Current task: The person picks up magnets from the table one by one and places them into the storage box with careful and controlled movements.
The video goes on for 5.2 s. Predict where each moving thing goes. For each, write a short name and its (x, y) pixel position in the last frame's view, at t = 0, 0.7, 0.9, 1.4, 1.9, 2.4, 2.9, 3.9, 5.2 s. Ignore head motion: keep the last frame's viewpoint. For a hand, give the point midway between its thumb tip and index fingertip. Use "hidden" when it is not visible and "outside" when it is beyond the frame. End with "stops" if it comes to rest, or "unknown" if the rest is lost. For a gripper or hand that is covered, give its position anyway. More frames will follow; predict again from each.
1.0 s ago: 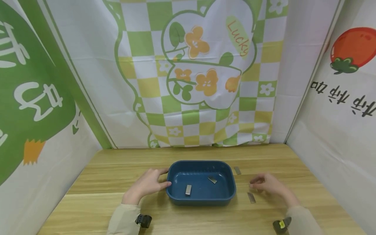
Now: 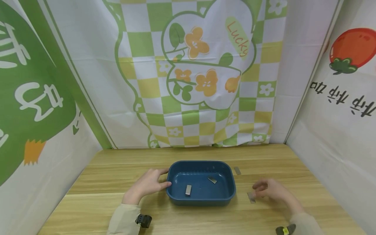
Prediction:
small silver rectangular magnet: (251, 198) (250, 197) (251, 197) (250, 195) (249, 195) (249, 195) (249, 196) (250, 191) (251, 180)
right hand: (247, 189) (245, 192) (245, 193) (245, 194) (246, 194) (246, 194) (246, 195) (247, 191) (247, 180)

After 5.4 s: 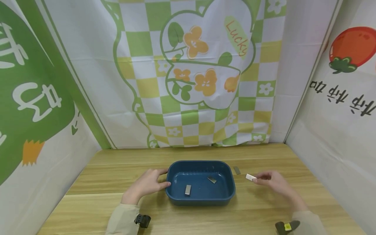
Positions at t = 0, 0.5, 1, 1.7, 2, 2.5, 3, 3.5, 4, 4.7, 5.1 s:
small silver rectangular magnet: (251, 178) (249, 174) (246, 171) (241, 167) (240, 165) (235, 163) (230, 162) (225, 162) (221, 163) (217, 163) (214, 164)
right hand: (247, 178) (245, 174) (243, 171) (237, 166) (235, 165) (231, 162) (226, 162) (222, 162) (218, 161) (214, 161) (211, 162)

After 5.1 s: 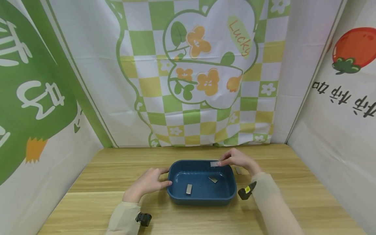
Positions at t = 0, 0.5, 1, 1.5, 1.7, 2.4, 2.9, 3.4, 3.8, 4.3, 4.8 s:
small silver rectangular magnet: (216, 164) (213, 164) (209, 164) (206, 168) (205, 169) (193, 191) stops
right hand: (213, 162) (209, 162) (206, 162) (203, 166) (203, 167) (204, 171) (207, 164) (211, 160) (216, 158) (222, 158) (225, 160)

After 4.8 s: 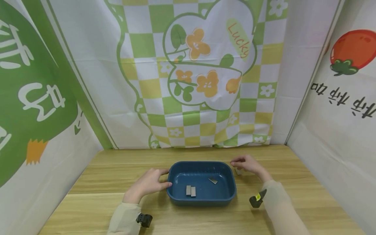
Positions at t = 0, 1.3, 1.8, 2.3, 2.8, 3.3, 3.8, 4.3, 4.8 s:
right hand: (225, 161) (232, 166) (232, 168) (232, 170) stops

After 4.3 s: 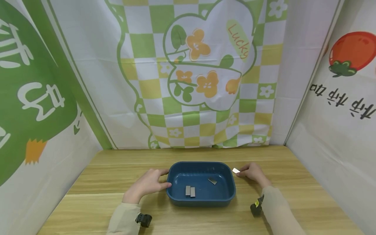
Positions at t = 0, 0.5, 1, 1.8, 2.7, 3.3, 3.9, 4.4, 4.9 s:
small silver rectangular magnet: (236, 171) (236, 171) (236, 171) (237, 170) (238, 167) (238, 166) (238, 164) (237, 163) (235, 162)
right hand: (232, 172) (232, 172) (233, 172) (233, 170) (234, 168) (234, 166) (234, 164) (233, 163) (231, 162)

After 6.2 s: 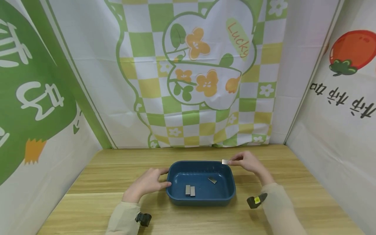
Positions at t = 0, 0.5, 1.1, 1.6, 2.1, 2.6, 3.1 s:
small silver rectangular magnet: (227, 162) (222, 162) (217, 163) (214, 165) (211, 166) (208, 171) (206, 176)
right hand: (223, 161) (218, 161) (213, 162) (210, 163) (208, 164) (205, 168) (203, 171)

